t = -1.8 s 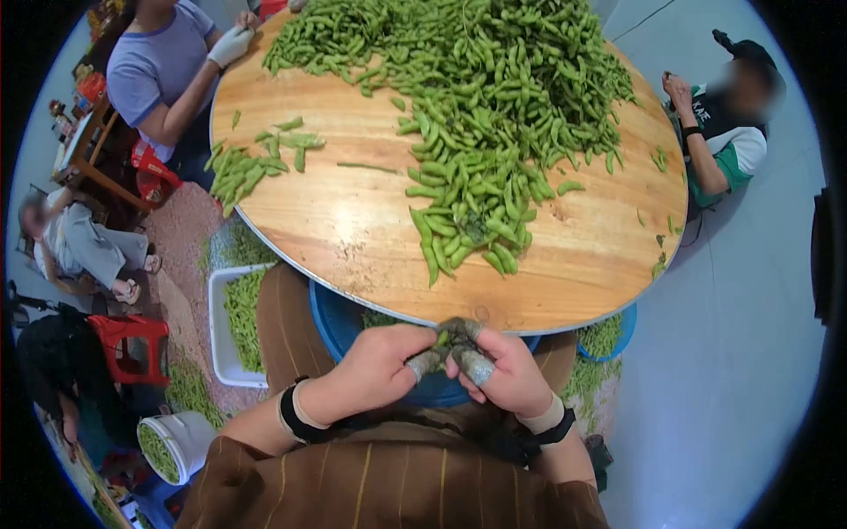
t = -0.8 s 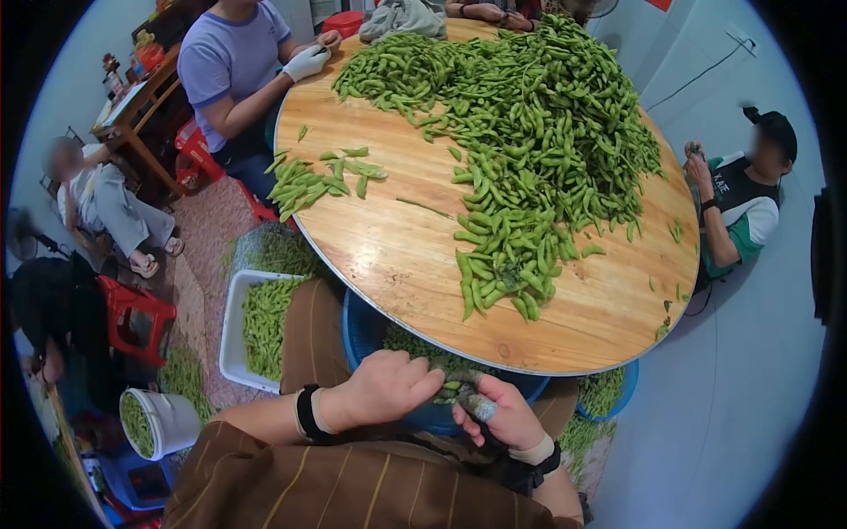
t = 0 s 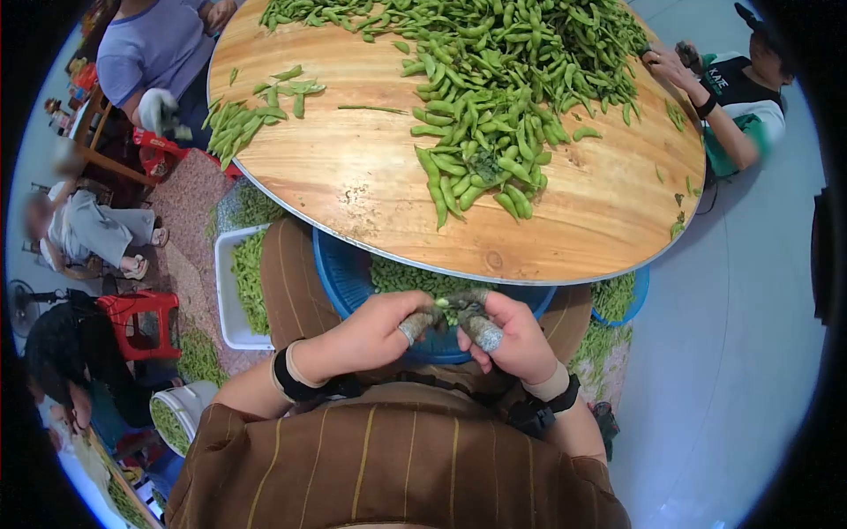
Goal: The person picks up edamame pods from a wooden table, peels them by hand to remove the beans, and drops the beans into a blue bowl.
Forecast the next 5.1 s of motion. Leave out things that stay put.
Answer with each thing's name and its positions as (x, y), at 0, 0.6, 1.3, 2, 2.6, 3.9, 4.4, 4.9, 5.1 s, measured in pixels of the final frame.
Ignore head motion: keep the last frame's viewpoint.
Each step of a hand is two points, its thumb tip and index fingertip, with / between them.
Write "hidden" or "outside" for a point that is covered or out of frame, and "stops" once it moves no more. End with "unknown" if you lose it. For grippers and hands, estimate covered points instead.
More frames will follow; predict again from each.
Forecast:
small black knife: (466, 303) (471, 300) (469, 299) (472, 314) (488, 285) (631, 277) (645, 260) (576, 200) (576, 200)
green edamame pod: (443, 307) (443, 296) (434, 305) (439, 319) (348, 268) hidden hidden hidden hidden
left hand: (434, 318)/(429, 327) (424, 317)/(427, 320) (425, 311)/(421, 313) (424, 320)/(421, 334) (322, 271)/(338, 280) (263, 263)/(272, 256) (316, 285)/(329, 274) (386, 357)/(393, 272) (424, 402)/(440, 296)
right hand: (464, 328)/(448, 313) (451, 313)/(448, 316) (444, 312)/(437, 305) (440, 327)/(446, 304) (468, 302)/(468, 279) (643, 224)/(627, 208) (630, 262)/(643, 242) (398, 318)/(387, 257) (428, 280)/(356, 269)

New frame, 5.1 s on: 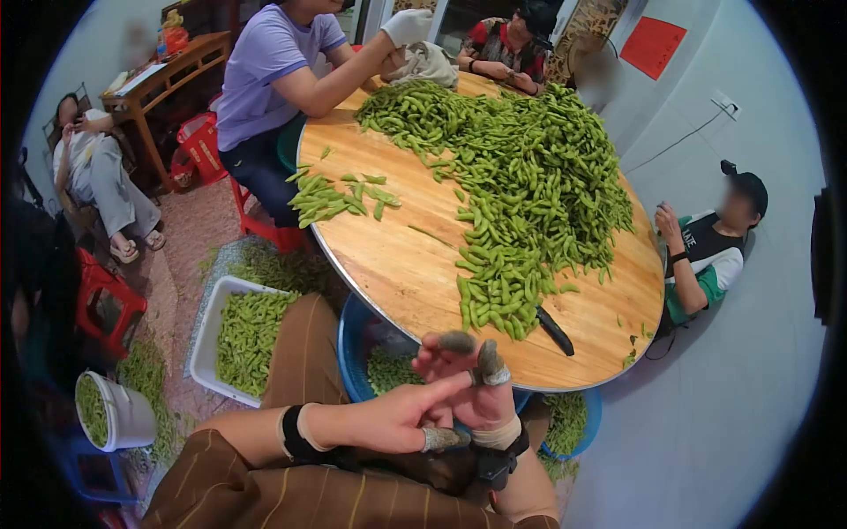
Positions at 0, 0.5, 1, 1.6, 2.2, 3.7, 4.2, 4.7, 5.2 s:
left hand: (448, 440)/(472, 369) (458, 489)/(480, 432) (437, 452)/(473, 426) (449, 479)/(477, 435) (426, 458)/(468, 430) (396, 448)/(437, 438) (422, 439)/(428, 434) (464, 339)/(473, 322) (455, 317)/(465, 292)
right hand: (482, 349)/(431, 336) (473, 405)/(413, 419) (490, 416)/(445, 404) (462, 415)/(422, 418) (460, 425)/(469, 423) (439, 438)/(452, 430) (434, 432)/(434, 411) (561, 332)/(566, 310) (564, 349)/(574, 329)

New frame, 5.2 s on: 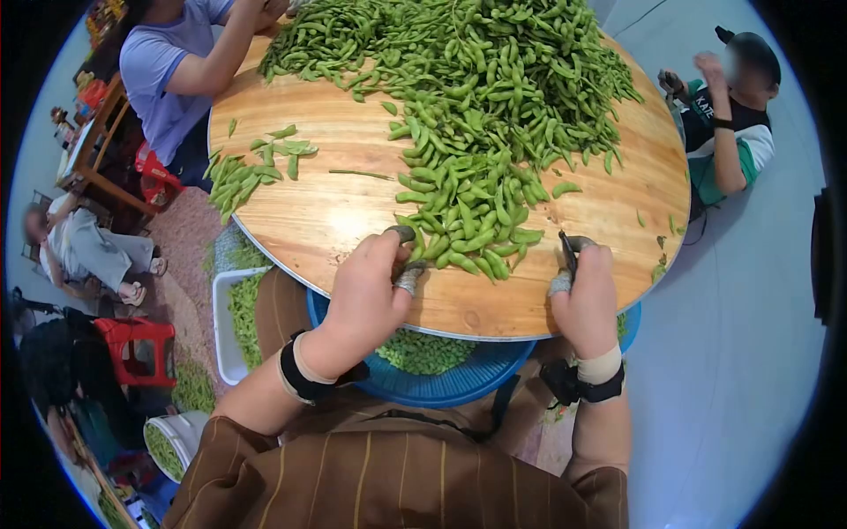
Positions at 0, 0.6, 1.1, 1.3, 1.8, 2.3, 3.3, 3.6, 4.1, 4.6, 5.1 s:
small black knife: (568, 254) (470, 325) (460, 352) (457, 352) (459, 343) (446, 344) (467, 359) (448, 359) (476, 278) (474, 342) (460, 341)
green edamame pod: (416, 251) (431, 315) (431, 333) (435, 329) (432, 328) (426, 338) (428, 346) (431, 364) (256, 312) hidden hidden
left hand: (402, 275)/(404, 242) (420, 335)/(435, 312) (419, 356)/(426, 353) (425, 355)/(429, 348) (421, 346)/(423, 339) (413, 362)/(412, 343) (406, 370)/(420, 372) (395, 378)/(418, 371) (242, 338)/(245, 310) (428, 339)/(443, 334) (421, 343)/(428, 342)
right hand: (567, 281)/(577, 253) (461, 348)/(453, 317) (460, 360)/(449, 356) (453, 372)/(445, 348) (451, 366)/(437, 325) (444, 364)/(423, 333) (449, 371)/(454, 346) (449, 380)/(456, 364) (482, 300)/(482, 275) (443, 352)/(452, 328) (451, 361)/(436, 324)

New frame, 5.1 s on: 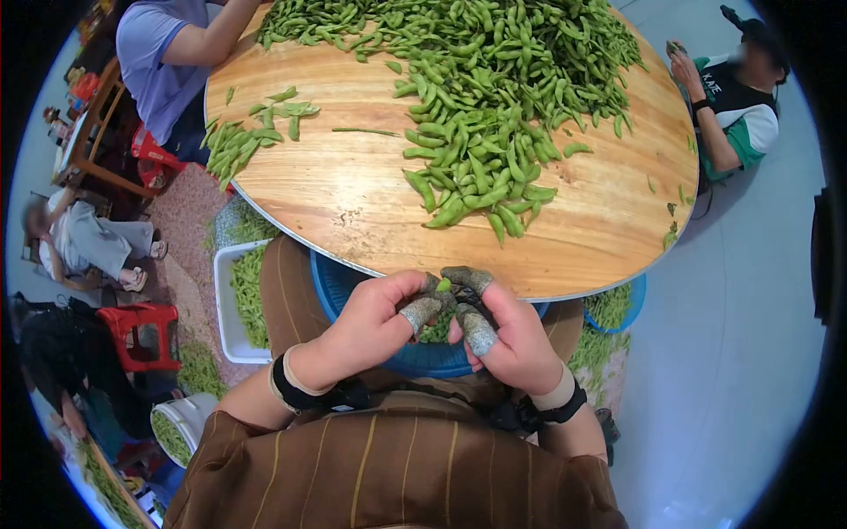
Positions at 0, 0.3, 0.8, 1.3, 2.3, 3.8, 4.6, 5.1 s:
small black knife: (474, 303) (472, 301) (472, 300) (468, 301) (468, 312) (477, 211) (445, 283) (458, 304)
green edamame pod: (443, 286) (443, 287) (447, 288) (445, 296) (448, 308) (394, 301) hidden hidden
green edamame pod: (445, 216) (445, 216) (445, 216) (445, 216) (445, 216) (434, 223) (407, 316) (432, 287)
left hand: (433, 303)/(441, 303) (419, 318)/(435, 301) (421, 311)/(433, 295) (418, 307)/(424, 295) (413, 323)/(421, 309) (373, 312)/(389, 298) (328, 320)/(317, 287) (418, 314)/(427, 310)
right hand: (466, 322)/(450, 283) (467, 323)/(445, 293) (470, 324)/(448, 284) (463, 323)/(440, 294) (469, 331)/(447, 320) (460, 239)/(478, 209) (419, 303)/(417, 293) (454, 331)/(439, 304)

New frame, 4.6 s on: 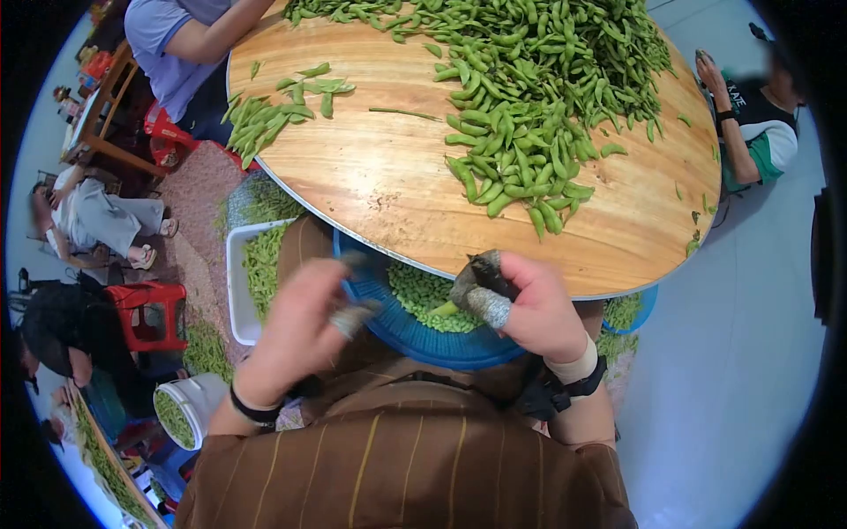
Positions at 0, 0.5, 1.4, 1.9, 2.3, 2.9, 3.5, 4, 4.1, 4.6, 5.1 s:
small black knife: (491, 278) (498, 299) (490, 305) (519, 310) (500, 322) (575, 255) (587, 247) (598, 274) (582, 276) (539, 306) (522, 309)
green edamame pod: (446, 309) (471, 280) (468, 297) (486, 309) (417, 303) hidden hidden hidden hidden hidden hidden
green edamame pod: hidden hidden hidden hidden hidden hidden (574, 238) (561, 249) (558, 253) (488, 305) (495, 294)
left hand: (362, 310)/(351, 275) (457, 307)/(465, 303) (449, 310)/(444, 293) (450, 333)/(480, 326) (387, 330)/(408, 312) (421, 295)/(437, 264) (478, 241)/(495, 213) (522, 268)/(534, 253) (517, 270)/(531, 256) (480, 326)/(489, 319) (481, 320)/(485, 302)
right hand: (465, 297)/(460, 286) (493, 327)/(479, 298) (488, 320)/(463, 295) (489, 325)/(502, 292) (501, 339)/(503, 319) (559, 255)/(566, 235) (571, 254)/(582, 227) (572, 272)/(589, 243) (557, 279)/(560, 253) (526, 330)/(510, 294) (516, 340)/(500, 287)

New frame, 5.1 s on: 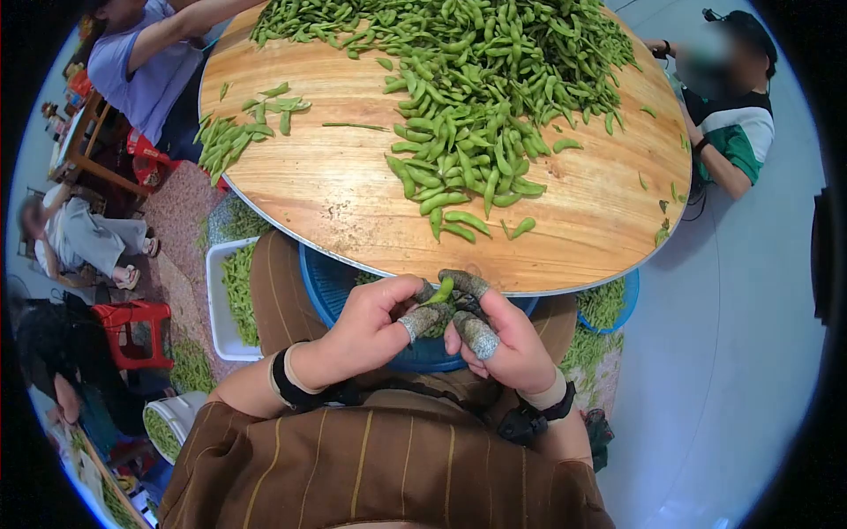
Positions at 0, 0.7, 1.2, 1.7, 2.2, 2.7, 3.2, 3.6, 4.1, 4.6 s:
small black knife: (467, 305) (469, 319) (469, 329) (462, 319) (456, 328) (450, 338) (519, 270) (541, 263) (500, 306) (479, 305)
green edamame pod: (441, 292) (450, 315) (438, 329) (438, 322) (427, 310) (422, 333) (287, 278) hidden hidden hidden
short green edamame pod: (523, 227) (523, 227) (523, 227) (523, 227) (523, 227) (523, 227) (523, 227) (501, 257) (458, 295) (452, 288)
left hand: (429, 318)/(434, 301) (432, 340)/(432, 344) (419, 309)/(427, 340) (405, 339)/(422, 341) (391, 348)/(419, 324) (394, 352)/(416, 304) (276, 310)/(289, 278) (340, 307)/(355, 279) (445, 311)/(462, 312) (436, 308)/(444, 292)
right hand: (462, 336)/(444, 285) (471, 331)/(436, 307) (474, 336)/(443, 321) (454, 338)/(466, 317) (443, 343)/(454, 325) (431, 358)/(441, 336) (505, 275)/(511, 260) (511, 267)/(523, 240) (475, 316)/(483, 275) (465, 330)/(457, 290)

